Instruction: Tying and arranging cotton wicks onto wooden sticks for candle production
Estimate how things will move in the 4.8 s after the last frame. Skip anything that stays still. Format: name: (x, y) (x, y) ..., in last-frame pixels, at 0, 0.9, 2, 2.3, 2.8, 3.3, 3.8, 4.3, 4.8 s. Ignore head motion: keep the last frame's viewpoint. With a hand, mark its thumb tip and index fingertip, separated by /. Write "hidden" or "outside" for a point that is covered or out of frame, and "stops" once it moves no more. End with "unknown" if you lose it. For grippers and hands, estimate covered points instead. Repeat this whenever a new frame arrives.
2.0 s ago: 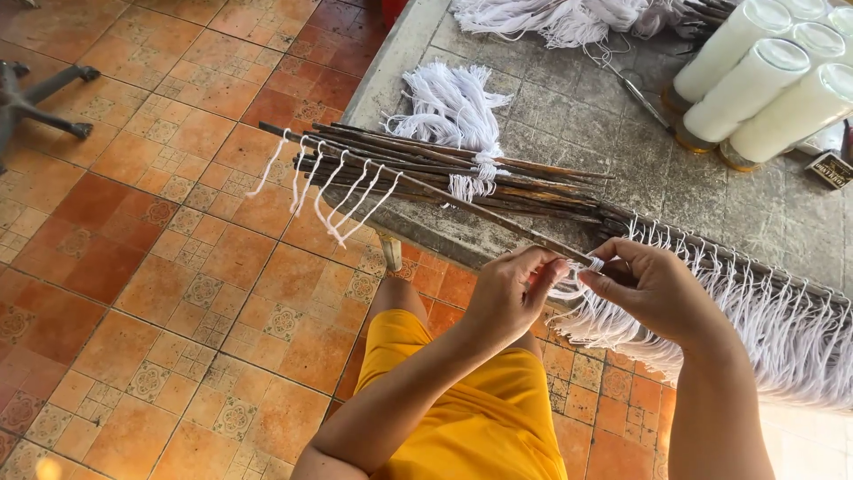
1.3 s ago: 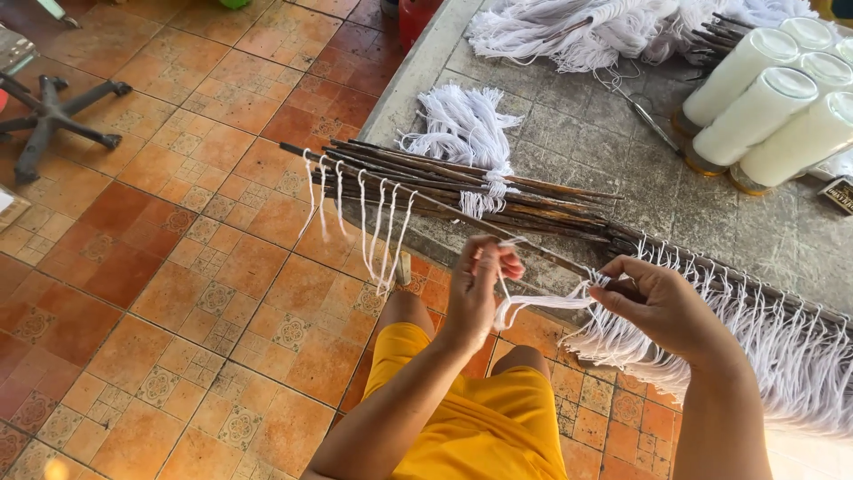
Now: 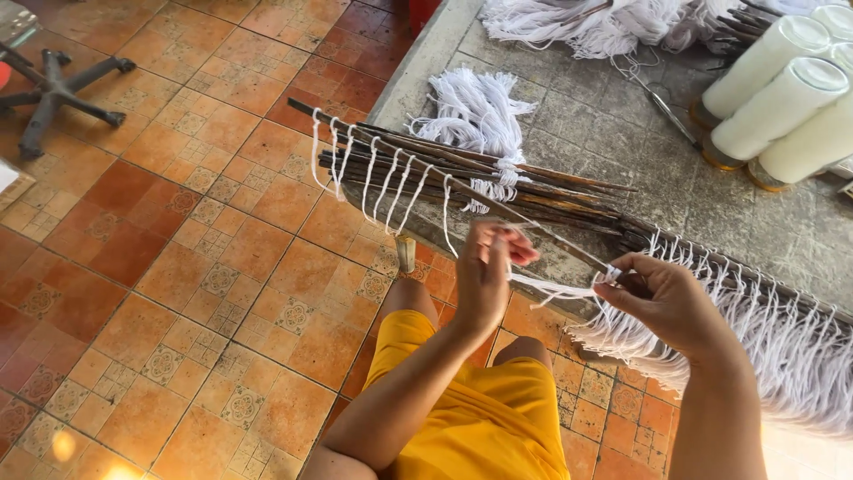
dark wooden stick with white wicks: (460, 184) (462, 195) (474, 184) (474, 179) (520, 208) (518, 211) (516, 214) (518, 215) (455, 191)
left hand: (502, 237)/(518, 238) (561, 265)/(567, 267) (519, 250)/(510, 224) (491, 237)/(497, 231) (490, 288)/(487, 269) (490, 261)/(488, 225) (392, 203)/(386, 172) (365, 195)/(343, 159) (601, 308)/(603, 294)
right hand: (601, 296)/(601, 291) (605, 298)/(604, 291) (615, 288)/(614, 277) (618, 285)/(618, 270) (668, 295)/(661, 282) (668, 301)/(658, 289) (683, 309)/(668, 293) (685, 307)/(671, 295) (614, 309)/(612, 299)

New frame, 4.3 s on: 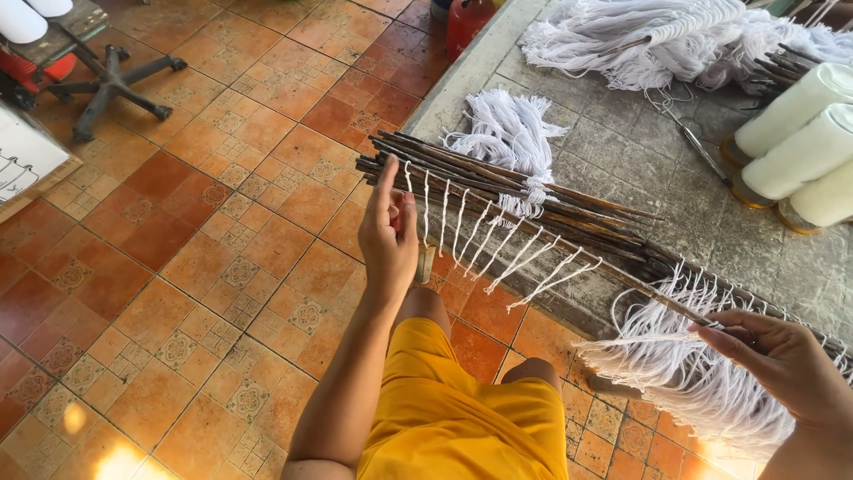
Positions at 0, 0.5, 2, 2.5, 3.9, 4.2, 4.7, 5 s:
dark wooden stick with white wicks: (546, 233) (490, 203) (482, 199) (484, 196) (473, 205) (483, 215) (521, 193) (523, 205)
left hand: (408, 198)/(392, 162) (627, 328)/(629, 315) (591, 303)/(587, 298) (603, 322)/(606, 322) (586, 311)/(586, 314) (562, 291)/(572, 305) (508, 378)/(488, 379) (587, 316)/(586, 264)
right hand: (710, 339)/(695, 326) (639, 332)/(637, 322) (620, 322)/(617, 319) (612, 317)/(610, 302) (603, 311)/(602, 303) (609, 320)/(609, 309) (704, 297)/(690, 296) (703, 300)/(679, 291)

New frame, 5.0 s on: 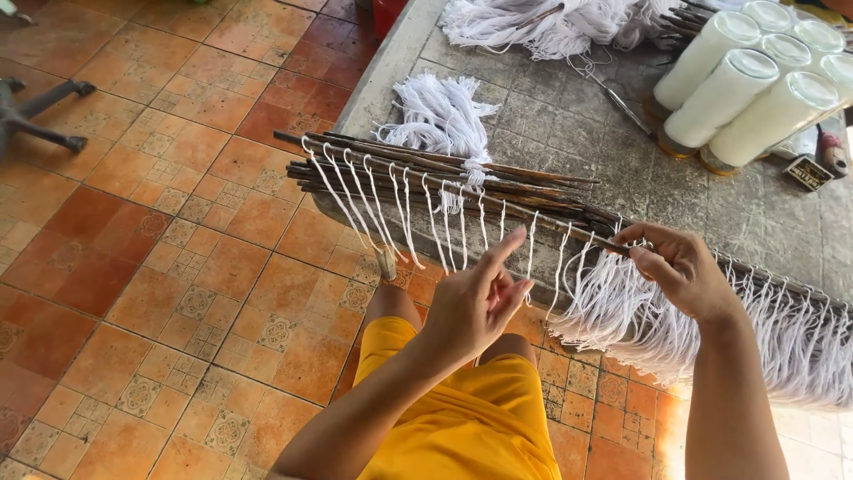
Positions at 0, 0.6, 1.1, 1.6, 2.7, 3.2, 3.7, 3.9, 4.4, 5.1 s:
dark wooden stick with white wicks: (456, 188) (430, 207) (425, 219) (426, 216) (451, 215) (455, 216) (471, 217) (472, 219) (474, 219) (555, 255)
left hand: (528, 289)/(518, 238) (566, 304)/(553, 242) (516, 288)/(498, 231) (466, 269)/(432, 219) (407, 248)/(366, 207) (391, 246)/(353, 209) (391, 244)/(372, 207) (429, 257)/(412, 217) (502, 281)/(490, 235) (604, 291)/(630, 244)
right hand: (634, 254)/(614, 249) (616, 244)/(587, 250) (600, 255)/(578, 251) (608, 260)/(584, 257) (624, 263)/(601, 256) (629, 262)/(603, 256) (644, 267)/(619, 260) (645, 268)/(619, 261) (651, 270)/(626, 267) (770, 329)/(733, 329)

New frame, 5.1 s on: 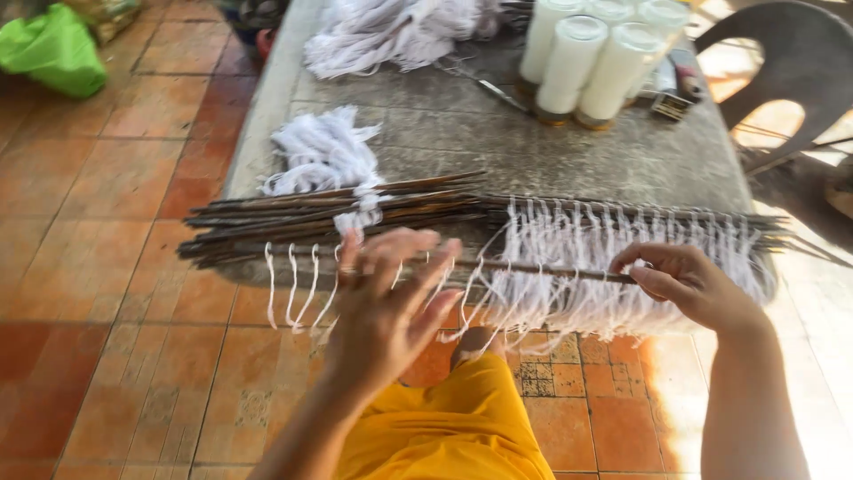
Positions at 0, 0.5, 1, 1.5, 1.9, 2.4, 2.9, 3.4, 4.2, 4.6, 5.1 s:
dark wooden stick with white wicks: (440, 261) (658, 345) (648, 205) (628, 202) (624, 203) hidden hidden hidden hidden hidden hidden
light brown wooden stick with white wicks: hidden hidden hidden hidden hidden hidden hidden (338, 194) (296, 231) (291, 252) (238, 237)
left hand: (458, 292)/(452, 246) (580, 331)/(610, 304) (573, 214)/(579, 206) (578, 213)/(582, 191) (579, 214)/(581, 192) (475, 253)/(474, 235) (357, 223)/(337, 195) (353, 221)/(335, 195) (230, 251)/(238, 203) (286, 287)/(314, 241) (440, 329)/(446, 314)
right hand: (632, 273)/(610, 280) outside/(839, 355) (674, 214)/(696, 192) (637, 208)/(658, 192) (639, 209)/(658, 201) (591, 189)/(609, 175) (399, 206)/(399, 181) (417, 191)/(420, 187) (472, 243)/(446, 229) (484, 283)/(464, 282) (431, 286)/(425, 275)

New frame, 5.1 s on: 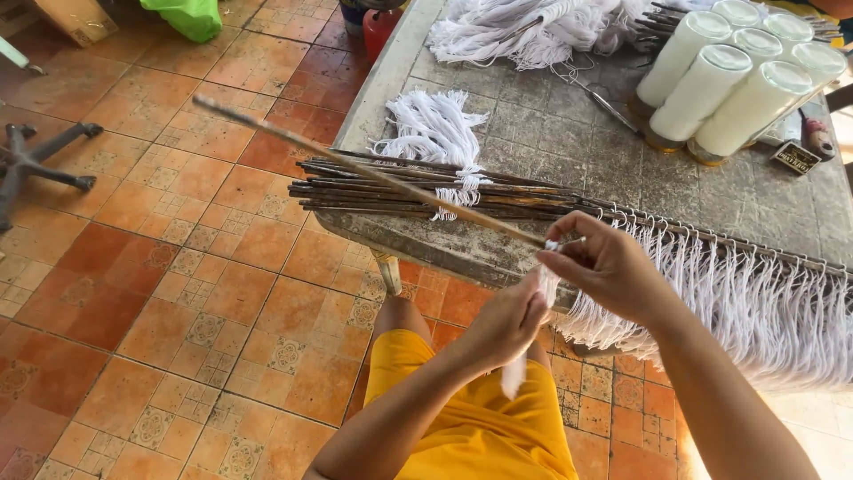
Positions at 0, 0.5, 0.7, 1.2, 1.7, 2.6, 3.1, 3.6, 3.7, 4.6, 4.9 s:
light brown wooden stick with white wicks: (386, 179) (396, 181) (405, 178) (408, 195) (434, 203) (452, 219) (493, 242) (512, 244) (502, 237) (416, 217) (417, 220)
left hand: (543, 310)/(547, 300) (545, 284)/(546, 251) (542, 268)/(547, 261) (531, 275)/(531, 267) (482, 252)/(500, 254) (420, 234)/(420, 207) (342, 218)/(341, 187) (376, 240)/(392, 239) (392, 256)/(402, 259) (535, 287)/(537, 284) (503, 275)/(514, 276)
right hand: (555, 265)/(549, 254) (554, 269)/(551, 264) (563, 269)/(559, 260) (571, 282)/(567, 278) (586, 287)/(586, 284) (595, 290)/(592, 288) (639, 318)/(635, 313) (643, 316)/(634, 311) (639, 314)/(629, 309) (552, 287)/(551, 282) (552, 289)/(550, 284)

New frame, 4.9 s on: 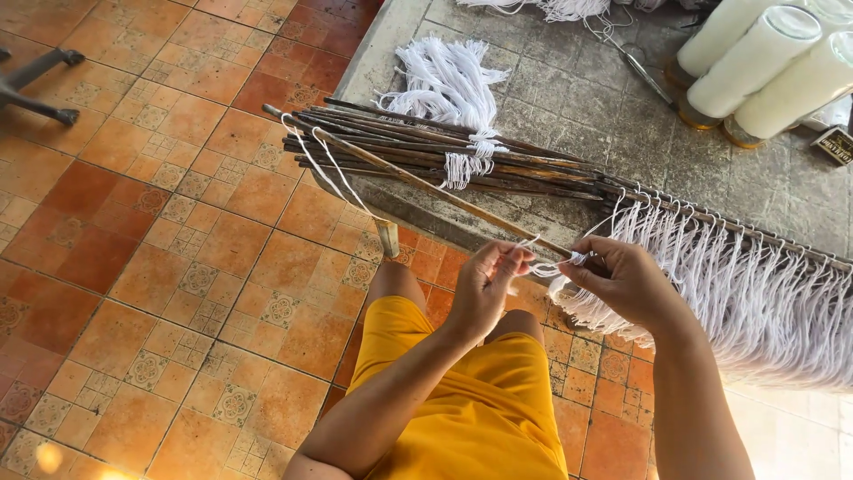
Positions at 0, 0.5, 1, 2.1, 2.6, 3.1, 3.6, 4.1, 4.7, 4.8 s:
light brown wooden stick with white wicks: (426, 187) (430, 188) (432, 193) (455, 207) (488, 214) (487, 213) (432, 187) (401, 189) (419, 187) (415, 184)
left hand: (518, 255)/(529, 257) (511, 248)/(518, 254) (520, 267)/(526, 266) (438, 222)/(442, 219) (363, 199)/(365, 168) (380, 212)/(389, 195) (476, 311)/(474, 308) (535, 271)/(538, 260) (497, 250)/(506, 254) (502, 255)/(509, 259)
right hand: (568, 273)/(566, 267) (574, 277)/(571, 271) (574, 283)/(571, 275) (598, 286)/(594, 280) (634, 298)/(625, 279) (630, 297)/(624, 273) (581, 277)/(577, 271) (552, 275)/(550, 266) (558, 280)/(554, 259) (554, 277)/(550, 255)

